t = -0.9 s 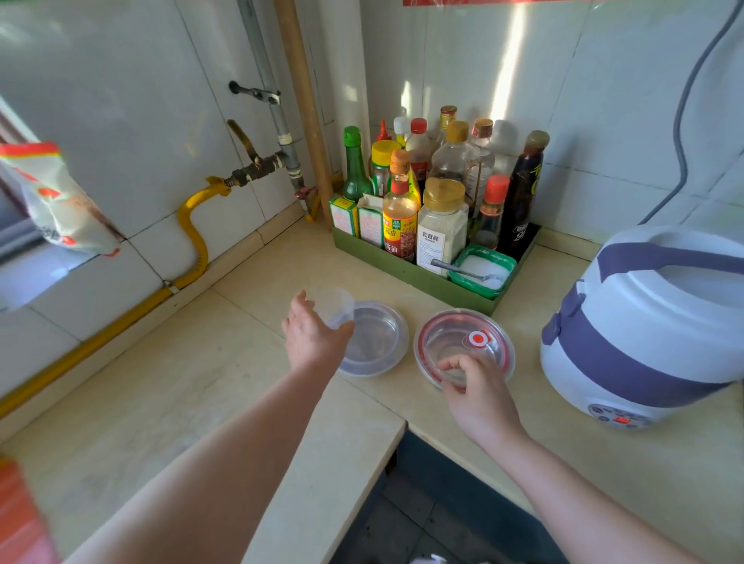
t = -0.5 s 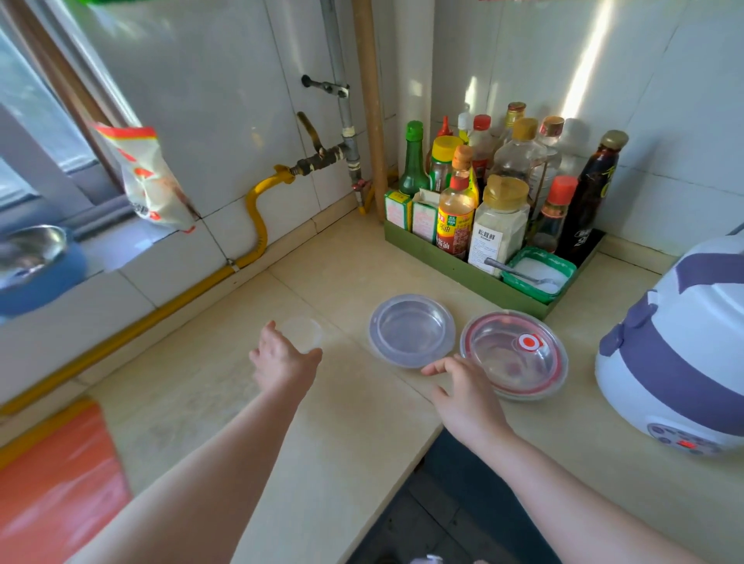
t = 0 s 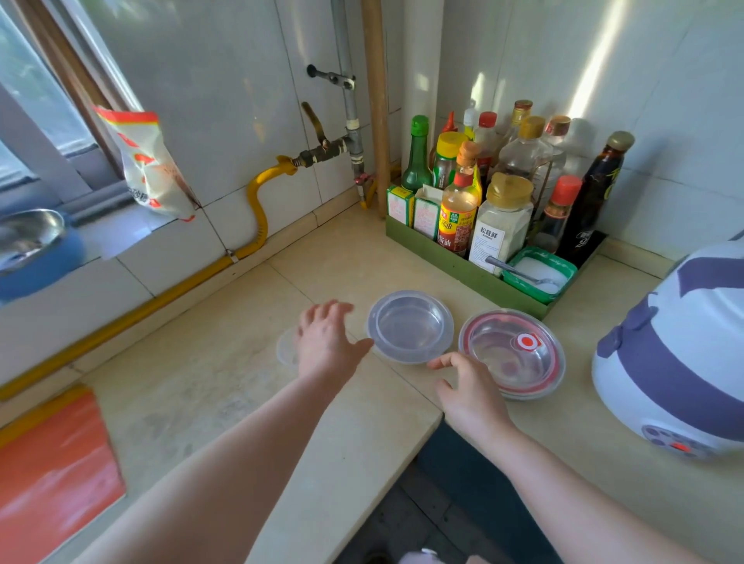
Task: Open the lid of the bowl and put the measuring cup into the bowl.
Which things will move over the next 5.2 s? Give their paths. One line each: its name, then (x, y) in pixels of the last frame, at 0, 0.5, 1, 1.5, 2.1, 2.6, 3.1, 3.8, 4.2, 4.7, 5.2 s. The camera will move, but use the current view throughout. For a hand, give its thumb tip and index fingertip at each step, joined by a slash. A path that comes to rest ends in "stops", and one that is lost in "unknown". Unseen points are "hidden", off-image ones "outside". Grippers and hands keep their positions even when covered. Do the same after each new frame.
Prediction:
clear plastic measuring cup: (293, 348) (293, 348) (293, 348) (293, 348) (293, 348) (293, 348) (293, 348) (293, 348) (297, 348) (301, 349) (355, 305)
translucent round plastic lid: (409, 326) (409, 326) (411, 317) (411, 313) (367, 292) (367, 293) (393, 315) (396, 350) stops
small stainless steel bowl: (409, 330) (409, 330) (409, 330) (409, 330) (409, 330) (418, 294) (406, 303) (395, 326) stops
left hand: (371, 336)/(348, 301) (411, 351)/(418, 331) (406, 354)/(414, 304) (405, 337)/(406, 311) (339, 292)/(337, 312) (326, 284)/(336, 302) (357, 328)/(373, 326) (359, 334)/(361, 337) (296, 319)/(298, 304) (270, 353)/(283, 359) (324, 316)/(337, 322)
right hand: (439, 379)/(429, 368) (464, 376)/(454, 367) (439, 381)/(431, 370) (433, 380)/(426, 367) (425, 366)/(422, 369) (428, 331)/(425, 332) (424, 332)/(432, 337) (415, 354)/(424, 358) (383, 355)/(383, 346) (375, 365)/(371, 353) (422, 361)/(420, 348)

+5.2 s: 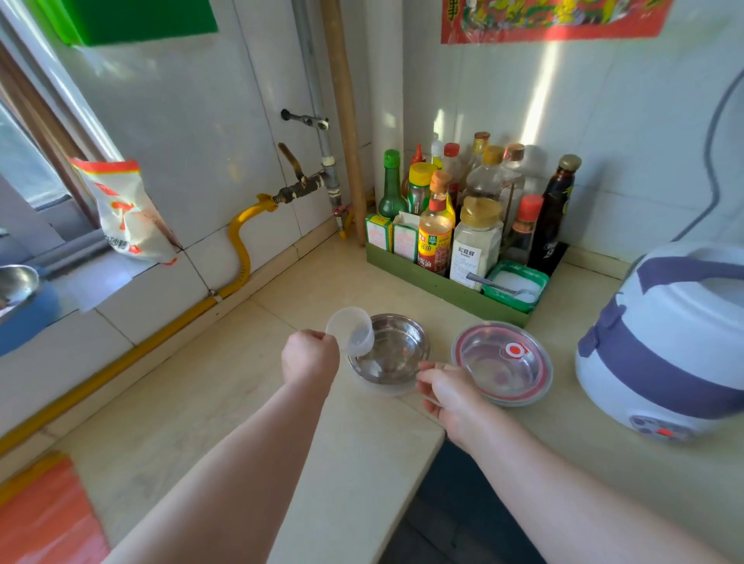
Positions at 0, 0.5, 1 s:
clear plastic measuring cup: (351, 331) (399, 342) (399, 347)
left hand: (320, 346)/(335, 350) (368, 344)/(377, 347) (368, 344)/(371, 344)
right hand: (421, 380)/(418, 368) (474, 381)/(474, 368) (471, 388)/(470, 376)

